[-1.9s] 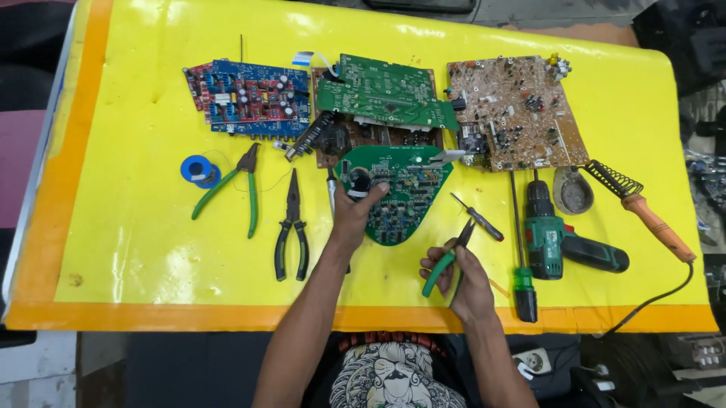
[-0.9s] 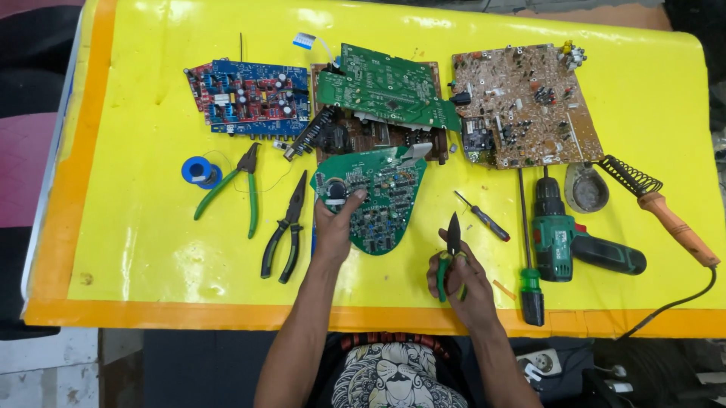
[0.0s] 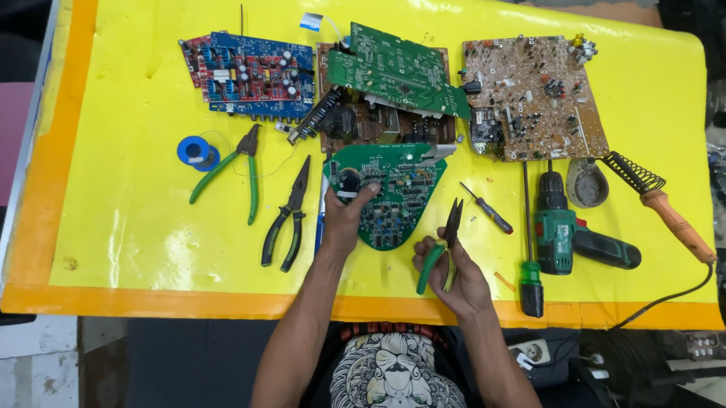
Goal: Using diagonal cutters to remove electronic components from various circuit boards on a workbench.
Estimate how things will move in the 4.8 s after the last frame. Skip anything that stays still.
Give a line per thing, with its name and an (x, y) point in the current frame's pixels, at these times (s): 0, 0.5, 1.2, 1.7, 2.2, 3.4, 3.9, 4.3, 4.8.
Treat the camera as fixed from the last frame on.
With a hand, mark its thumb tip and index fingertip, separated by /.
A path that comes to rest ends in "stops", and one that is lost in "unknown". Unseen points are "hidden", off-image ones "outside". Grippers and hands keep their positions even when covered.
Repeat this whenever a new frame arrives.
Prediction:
green and yellow handled pliers: (446, 244) (434, 243) (423, 229) (425, 227) (423, 227) (418, 227) stops
right hand: (455, 246)/(438, 230) (431, 256)/(429, 247) (440, 244)/(418, 247) (439, 239)/(422, 249) (439, 233)/(426, 250) (437, 238)/(413, 248) (440, 232)/(415, 245) (439, 230)/(415, 242) (437, 238)/(413, 247)

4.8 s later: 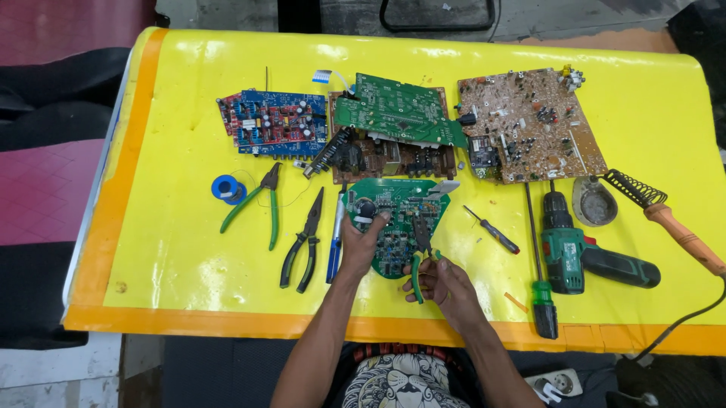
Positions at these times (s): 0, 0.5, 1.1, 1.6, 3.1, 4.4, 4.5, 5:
green and yellow handled pliers: (424, 250) (410, 249) (408, 249) (412, 254) (415, 242) (429, 257) (433, 260) (431, 265)
left hand: (379, 220)/(370, 211) (373, 227)/(371, 212) (382, 217)/(376, 206) (381, 217)/(374, 209) (377, 219)/(380, 215) (391, 232)/(390, 216) (394, 236)/(395, 225) (395, 234)/(396, 231)
right hand: (444, 260)/(422, 270) (431, 254)/(407, 269) (423, 255)/(407, 269) (429, 260)/(410, 274) (428, 237)/(418, 257) (443, 258)/(428, 276) (450, 263)/(435, 282) (450, 263)/(435, 285)

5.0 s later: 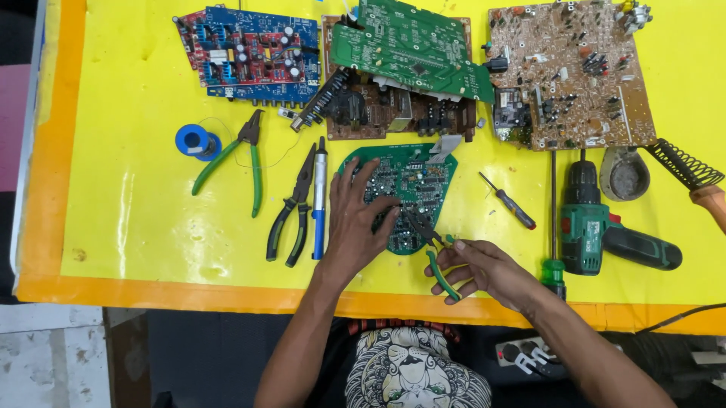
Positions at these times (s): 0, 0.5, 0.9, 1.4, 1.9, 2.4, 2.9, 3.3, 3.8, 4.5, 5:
green and yellow handled pliers: (436, 243) (421, 250) (418, 251) (417, 249) (418, 258) (432, 251) (439, 244) (441, 243) (440, 248) (477, 229) (477, 226)
left hand: (398, 208)/(399, 204) (396, 209)/(396, 206) (396, 210)/(398, 205) (397, 209)/(399, 204) (403, 213)/(399, 207) (404, 215)/(396, 205) (403, 214)/(398, 206) (411, 216)/(409, 209) (413, 216)/(413, 211) stops
right hand: (457, 243)/(437, 264) (441, 258)/(414, 269) (437, 264)/(410, 271) (429, 255)/(414, 266) (433, 275)/(401, 276) (452, 261)/(424, 271) (459, 255)/(432, 266) (463, 255)/(435, 263) (462, 261)/(432, 272) (472, 249)/(485, 231) (472, 245)/(488, 233)

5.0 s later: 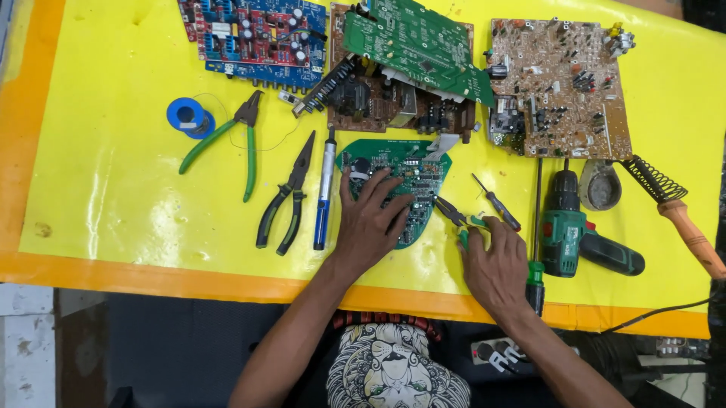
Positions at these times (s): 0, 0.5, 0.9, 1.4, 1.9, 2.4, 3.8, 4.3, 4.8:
green and yellow handled pliers: (465, 223) (471, 221) (472, 198) (477, 193) (474, 191) (461, 191) (464, 188) (458, 172) (470, 180)
left hand: (407, 207)/(411, 199) (407, 208)/(412, 200) (412, 200)/(415, 184) (415, 183)/(414, 177) (418, 179)/(415, 174) (415, 179)/(415, 173) (418, 181)/(416, 162) (414, 180)/(415, 165) (404, 174)/(413, 164)
right hand: (459, 241)/(476, 230) (464, 239)/(480, 225) (473, 214)/(484, 198) (481, 213)/(490, 196) (475, 208)/(487, 191) (458, 208)/(474, 191) (459, 205)/(476, 190) (477, 195)/(484, 181) (470, 200)/(484, 188)

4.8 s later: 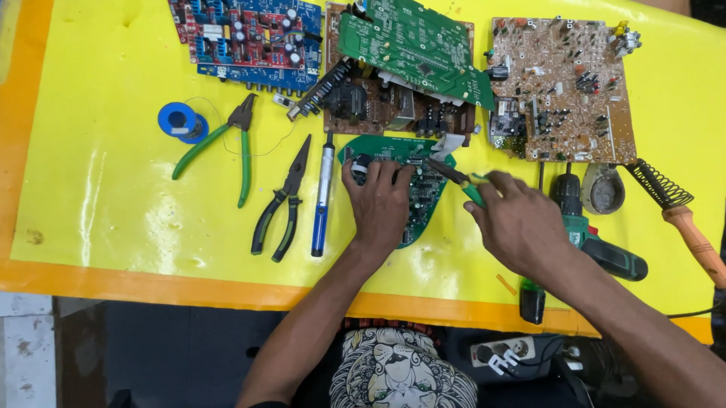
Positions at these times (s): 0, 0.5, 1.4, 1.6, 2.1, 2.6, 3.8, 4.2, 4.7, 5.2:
green and yellow handled pliers: (468, 184) (457, 202) (465, 196) (462, 197) (459, 196) (454, 198) (430, 212) (441, 213) (437, 180) (436, 173)
right hand: (469, 205)/(483, 192) (484, 202)/(454, 225) (491, 203)/(462, 214) (490, 204)/(461, 215) (481, 203)/(459, 215) (478, 209)/(450, 218) (446, 231)/(427, 229) (462, 235)/(432, 235) (464, 197)/(433, 202) (456, 189)/(432, 191)

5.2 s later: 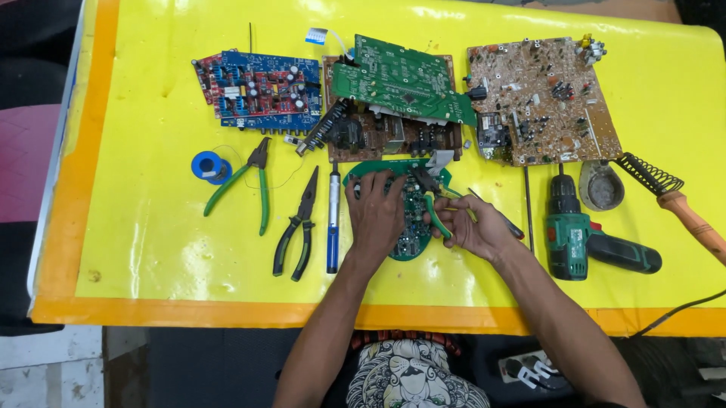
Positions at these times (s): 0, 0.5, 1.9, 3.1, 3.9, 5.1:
green and yellow handled pliers: (436, 190) (450, 206) (450, 256) (427, 271) (430, 273) (435, 264)
left hand: (397, 192)/(405, 178) (400, 192)/(402, 179) (411, 206)/(409, 192) (400, 245)/(410, 234) (407, 240)/(408, 223) (409, 227)/(407, 217)
right hand: (456, 202)/(434, 207) (474, 223)/(447, 226) (473, 276)/(445, 279) (445, 288)/(416, 296) (445, 292)/(420, 301) (454, 276)/(430, 290)

